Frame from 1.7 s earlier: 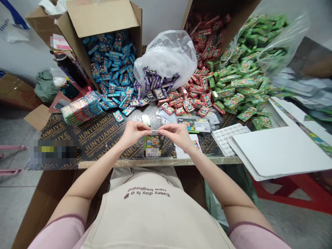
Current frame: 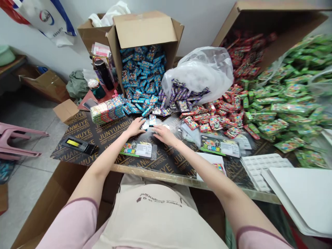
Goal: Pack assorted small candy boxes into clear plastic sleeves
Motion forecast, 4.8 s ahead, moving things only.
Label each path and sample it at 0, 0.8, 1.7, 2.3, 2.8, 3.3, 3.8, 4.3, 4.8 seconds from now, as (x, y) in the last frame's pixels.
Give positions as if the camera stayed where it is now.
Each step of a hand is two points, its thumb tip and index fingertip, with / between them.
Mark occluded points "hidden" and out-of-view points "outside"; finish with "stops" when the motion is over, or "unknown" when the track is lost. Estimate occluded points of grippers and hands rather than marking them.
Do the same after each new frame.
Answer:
clear plastic sleeve with printed card: (138, 149) (134, 148) (142, 148) (143, 147) (144, 147) (142, 148) (144, 147) (145, 148) (145, 150)
blue candy box: (145, 125) (160, 156) (162, 150) hidden hidden hidden hidden hidden hidden
purple candy box: (166, 112) (166, 112) (166, 112) (168, 111) (169, 146) (170, 145) (166, 147) hidden hidden
red candy box: (190, 123) (190, 123) (190, 123) (190, 123) (190, 123) (190, 123) (190, 123) (188, 123) (168, 150)
left hand: (145, 132)/(146, 121) (162, 142)/(159, 149) (150, 157)/(153, 135) (160, 157)/(164, 147) (172, 144)/(163, 147) (154, 158)/(157, 136) (155, 155)/(156, 134) (166, 150)/(160, 136) (168, 141)/(167, 144)
right hand: (154, 135)/(151, 130) (161, 165)/(158, 142) (160, 159)/(159, 141) (162, 114)/(172, 102) (170, 154)/(177, 129) (169, 151)/(169, 135) (165, 153)/(170, 135) (186, 126)/(190, 120) (170, 158)/(170, 138)

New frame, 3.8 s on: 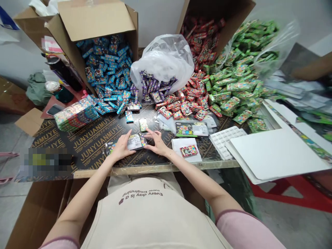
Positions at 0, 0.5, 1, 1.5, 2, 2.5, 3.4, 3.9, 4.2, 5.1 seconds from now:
clear plastic sleeve with printed card: (125, 145) (126, 146) (125, 148) (126, 146) (126, 149) (125, 147) (127, 149) (128, 148) (132, 148) (151, 148)
red candy box: (165, 112) (161, 113) (145, 143) (147, 143) (146, 149) (143, 144) hidden hidden hidden hidden
green candy box: (143, 124) (143, 124) (143, 124) (143, 124) (143, 124) (143, 124) (144, 139) (153, 141) (150, 146) hidden
left hand: (135, 150)/(132, 129) (143, 144)/(137, 131) (142, 134)/(143, 137) (135, 153)/(133, 131) (132, 158)/(136, 136) (135, 155)/(131, 131) (147, 139)/(144, 140) (136, 158)/(137, 135) (138, 157)/(139, 134) (145, 130)/(145, 127)
right hand: (143, 147)/(145, 128) (159, 117)/(162, 110) (146, 150)/(143, 131) (147, 153)/(143, 136) (146, 157)/(142, 142) (142, 156)/(143, 138) (146, 153)/(149, 127) (153, 149)/(152, 133) (150, 155)/(148, 136) (158, 129)/(160, 123)

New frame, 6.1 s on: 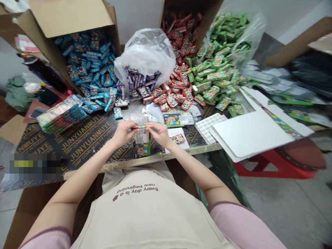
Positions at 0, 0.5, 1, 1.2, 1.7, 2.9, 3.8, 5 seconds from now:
clear plastic sleeve with printed card: (142, 141) (133, 136) stops
red candy box: (177, 139) (177, 140) (193, 136) (189, 137) (202, 138) hidden (204, 131) (184, 136)
white sticker sheet: (177, 140) (177, 140) (181, 139) (179, 139) (190, 131) (182, 133) (178, 142) (177, 146)
left hand: (140, 130)/(140, 131) (149, 127)/(147, 129) (168, 134)/(165, 136) (172, 134)/(168, 137) (176, 144)/(173, 146) (168, 128)/(163, 131) (166, 131)/(163, 134) (165, 132)/(166, 135)
right hand: (145, 128)/(143, 128) (181, 145)/(175, 137) (189, 136)/(191, 131) (184, 138)/(186, 131) (205, 129)/(194, 121) (186, 128)/(185, 132) (198, 134)/(203, 126) (169, 133)/(169, 135)

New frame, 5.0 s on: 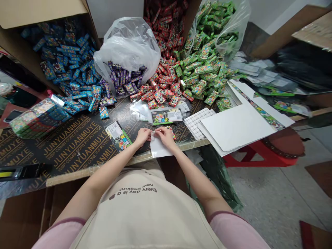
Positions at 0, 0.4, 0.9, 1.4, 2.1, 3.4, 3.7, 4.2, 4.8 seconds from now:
clear plastic sleeve with printed card: (119, 136) (119, 136) (119, 136) (119, 136) (125, 139) (124, 141) stops
left hand: (152, 130)/(154, 133) (158, 127)/(154, 133) (156, 132)/(155, 131) (154, 130)/(155, 136) (118, 123)/(119, 121) (122, 124)/(120, 125) (122, 127)/(121, 127) (122, 128)/(126, 129) (123, 128)/(121, 128)
right hand: (156, 131)/(156, 133) (162, 127)/(162, 125) (158, 131)/(154, 123) (159, 129)/(155, 125) (144, 117)/(149, 105) (126, 121)/(125, 105) (128, 122)/(126, 108) (129, 113)/(134, 91) (123, 124)/(111, 107)

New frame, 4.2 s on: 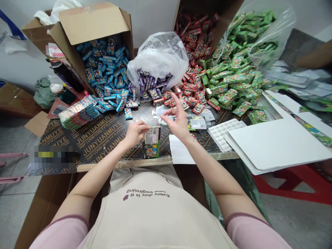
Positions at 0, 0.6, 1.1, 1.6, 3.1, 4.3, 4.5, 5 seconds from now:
clear plastic sleeve with printed card: (151, 142) (150, 143) (150, 142) (148, 123) (138, 145) (93, 131) (85, 128) (86, 128)
left hand: (149, 129)/(152, 130) (149, 129)/(148, 129) (150, 130)/(149, 128) (133, 134)/(130, 133) (140, 133)/(137, 135) (105, 131)/(104, 122) (100, 129)/(96, 123) (122, 128)/(120, 123)
right hand: (160, 115)/(167, 96) (150, 126)/(141, 109) (149, 122)/(150, 113) (161, 117)/(169, 108) (140, 131)/(142, 132) (149, 123)/(149, 123) (151, 129)/(150, 128) (178, 130)/(175, 120)

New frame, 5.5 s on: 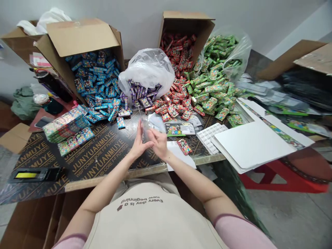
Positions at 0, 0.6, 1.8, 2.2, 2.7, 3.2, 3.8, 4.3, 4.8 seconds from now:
blue candy box: (121, 122) (121, 122) (121, 122) (121, 122) (121, 122) (121, 122) (121, 122) (120, 124) (135, 131)
clear plastic sleeve with printed card: (145, 133) (139, 147) (133, 144) (143, 145) (141, 150) (142, 152) (140, 152) (111, 149) (110, 148)
left hand: (151, 140)/(143, 123) (139, 150)/(143, 140) (130, 133)/(131, 138) (143, 150)/(141, 143) (132, 135)/(136, 136) (139, 141)/(138, 140) (136, 142)/(135, 142) (95, 152)/(90, 151) (126, 152)/(127, 135)
right hand: (150, 131)/(143, 127) (142, 142)/(147, 138) (140, 156)/(138, 150) (145, 138)/(147, 135) (147, 131)/(140, 134) (145, 140)/(144, 139) (145, 139)/(141, 139) (121, 131)/(115, 118) (134, 139)/(132, 125)

